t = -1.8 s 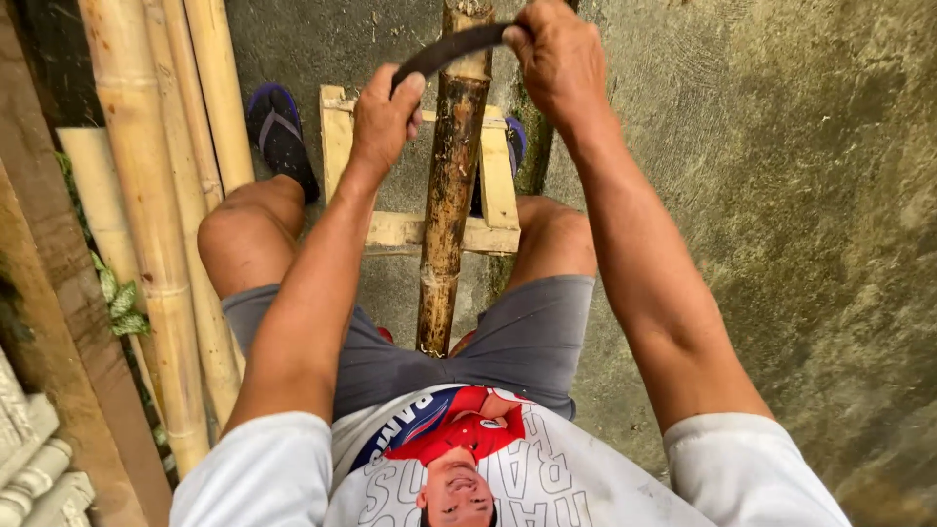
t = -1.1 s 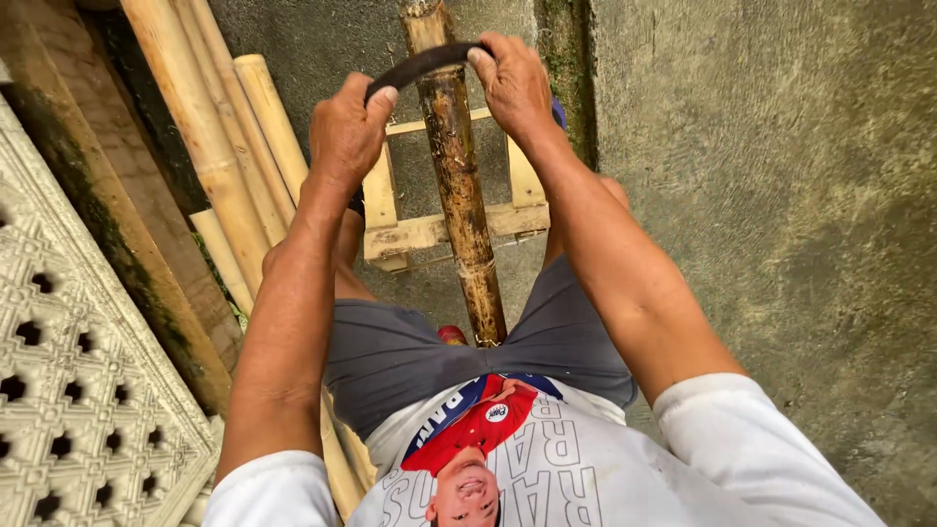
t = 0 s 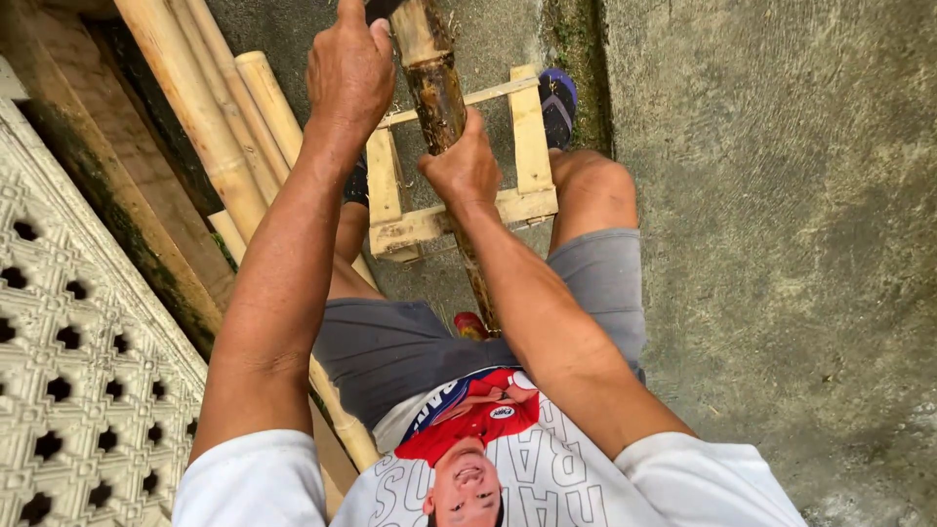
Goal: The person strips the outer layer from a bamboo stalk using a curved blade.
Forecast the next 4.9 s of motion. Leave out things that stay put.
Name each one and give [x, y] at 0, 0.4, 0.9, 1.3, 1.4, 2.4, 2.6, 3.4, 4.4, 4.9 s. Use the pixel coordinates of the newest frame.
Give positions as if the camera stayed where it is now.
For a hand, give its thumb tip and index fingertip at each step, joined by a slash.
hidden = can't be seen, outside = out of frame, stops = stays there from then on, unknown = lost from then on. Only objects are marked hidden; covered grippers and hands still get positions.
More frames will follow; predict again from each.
curved dark blade: [381, 7] outside outside [421, 14] [422, 18] outside outside [410, 13] stops
left hand: [375, 24]/[364, 3] [396, 58]/[390, 66] [392, 51]/[390, 57] [391, 54]/[383, 67] [390, 59]/[383, 72] [373, 44]/[367, 56] [380, 51]/[368, 61] [375, 62]/[374, 80] [375, 53]/[369, 64] [361, 55]/[360, 71]
right hand: [424, 160]/[464, 112] [463, 88]/[487, 49] outside outside outside outside outside outside [457, 0]/outside outside

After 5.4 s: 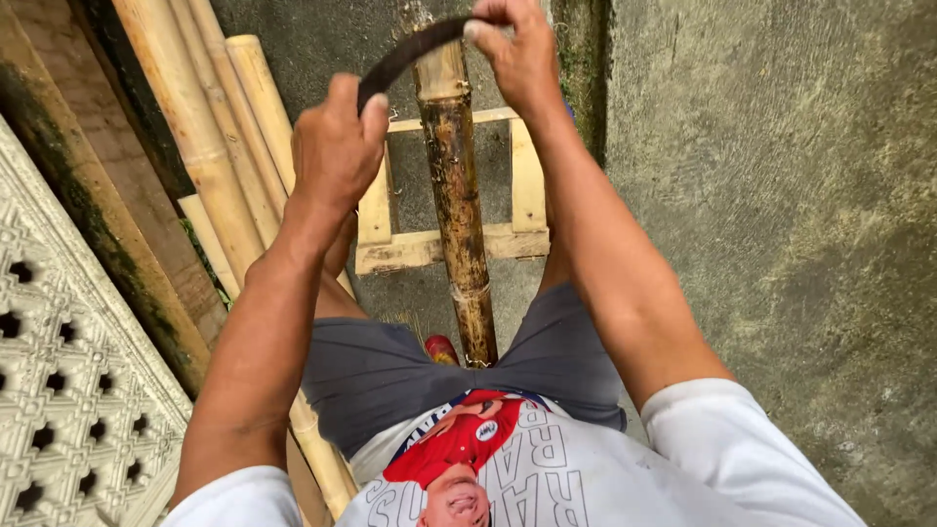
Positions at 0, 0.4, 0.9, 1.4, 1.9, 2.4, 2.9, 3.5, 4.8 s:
curved dark blade: [413, 47] [414, 46] [430, 52] [460, 65] [465, 71] [410, 52] [402, 64] hidden [465, 112]
dark mottled bamboo stalk: [457, 196] [457, 196] [470, 194] [476, 202] stops
left hand: [370, 101]/[365, 113] [368, 102]/[360, 114] [385, 103]/[376, 104] [415, 89]/[405, 84] [423, 89]/[416, 67] [419, 78]/[410, 54] [413, 74]/[399, 54] [379, 43]/[375, 68] [395, 140]/[386, 131]
right hand: [473, 30]/[479, 25] [471, 37]/[477, 30] [432, 207]/[489, 166] [435, 212]/[476, 187] stops

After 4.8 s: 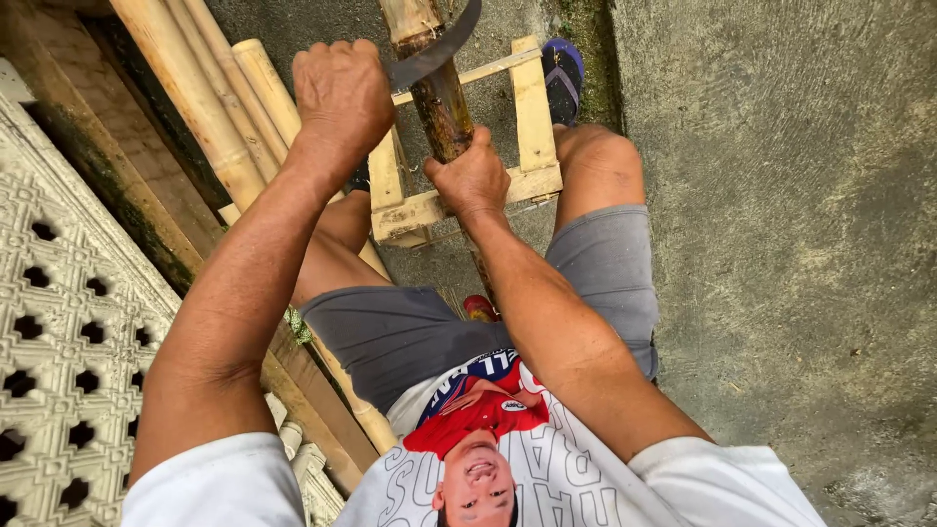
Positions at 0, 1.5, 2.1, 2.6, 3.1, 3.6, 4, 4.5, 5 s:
curved dark blade: [442, 48] [356, 43] [382, 31] [411, 32] [414, 32] [415, 27] [420, 31] [418, 35] [409, 29]
left hand: [375, 92]/[363, 83] [365, 56]/[350, 13] [394, 63]/[392, 55] [398, 52]/[390, 48] [403, 45]/[389, 25] [413, 42]/[397, 37] [410, 35]/[403, 40] [412, 35]/[397, 34] [392, 48]/[385, 41]

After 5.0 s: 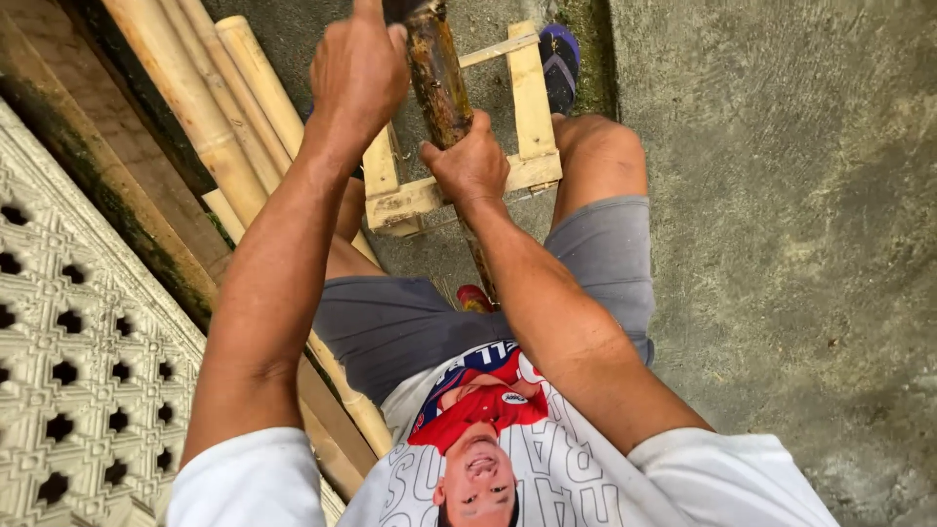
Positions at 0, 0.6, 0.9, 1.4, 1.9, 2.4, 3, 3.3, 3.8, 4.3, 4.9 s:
curved dark blade: [400, 9] [374, 5] outside [409, 2] [427, 4] [445, 6] [404, 2] [451, 24] [437, 9] outside [430, 55]
dark mottled bamboo stalk: [449, 120] [449, 119] [452, 116] [451, 113] [452, 120] [453, 115] [449, 113] [458, 120] [475, 146] stops
left hand: [381, 29]/[374, 21] outside/[370, 18] [386, 22]/[379, 21] [378, 22]/[374, 4] outside/[368, 6] [400, 21]/[389, 7] [400, 28]/[391, 26] [398, 62]/[400, 56] outside/[364, 6] outside [407, 83]/[397, 88]
right hand: [425, 151]/[473, 118] [425, 149]/[476, 112] [426, 146]/[475, 114] [424, 144]/[472, 111] [428, 149]/[479, 112] [426, 142]/[477, 107] [426, 142]/[474, 110] [430, 147]/[482, 114] outside/[475, 6] outside [488, 7]/[497, 8]

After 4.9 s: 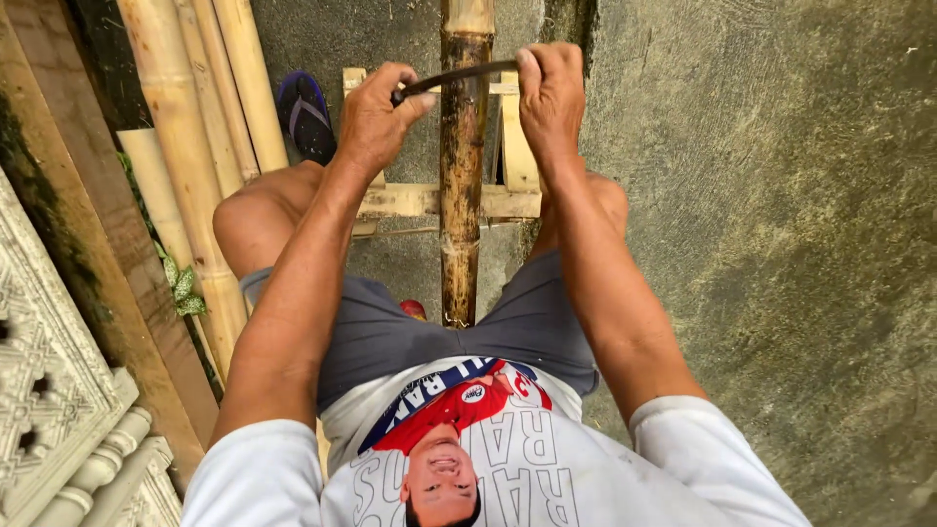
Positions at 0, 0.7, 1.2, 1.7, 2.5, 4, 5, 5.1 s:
curved dark blade: [457, 73] [452, 65] [456, 53] [459, 42] hidden [461, 119] [442, 89] [440, 85]
left hand: [430, 92]/[416, 92] [423, 79]/[414, 67] unknown

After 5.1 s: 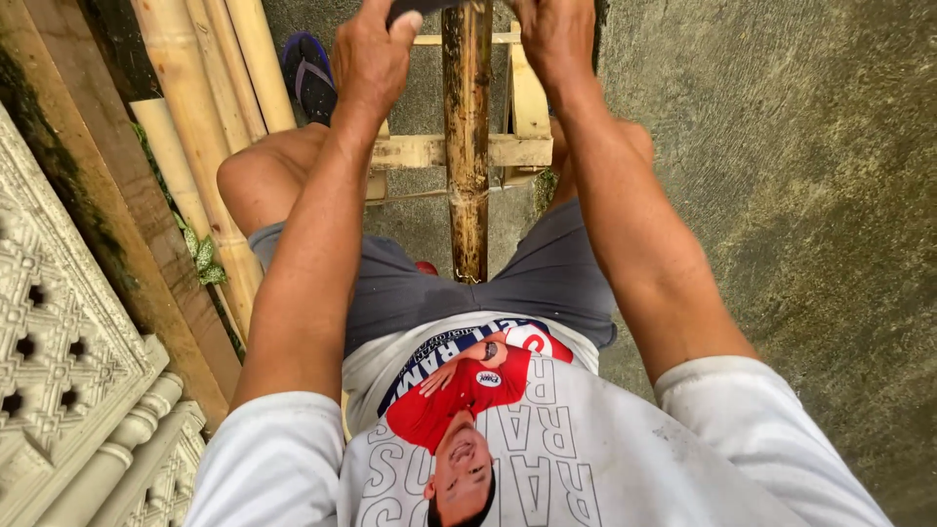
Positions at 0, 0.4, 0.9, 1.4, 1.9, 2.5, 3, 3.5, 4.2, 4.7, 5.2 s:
curved dark blade: [426, 4] [452, 61] [456, 111] [459, 103] [448, 20] [454, 100] [417, 3] [450, 80] [430, 47] [444, 31] [446, 46]
left hand: [409, 19]/[400, 27] [412, 79]/[406, 83] [416, 99]/[408, 107] [421, 110]/[410, 116] [408, 49]/[402, 53] [414, 122]/[406, 130] [406, 23]/[393, 30] [410, 102]/[396, 112] [407, 75]/[392, 71] [412, 70]/[396, 76] [404, 82]/[394, 94]

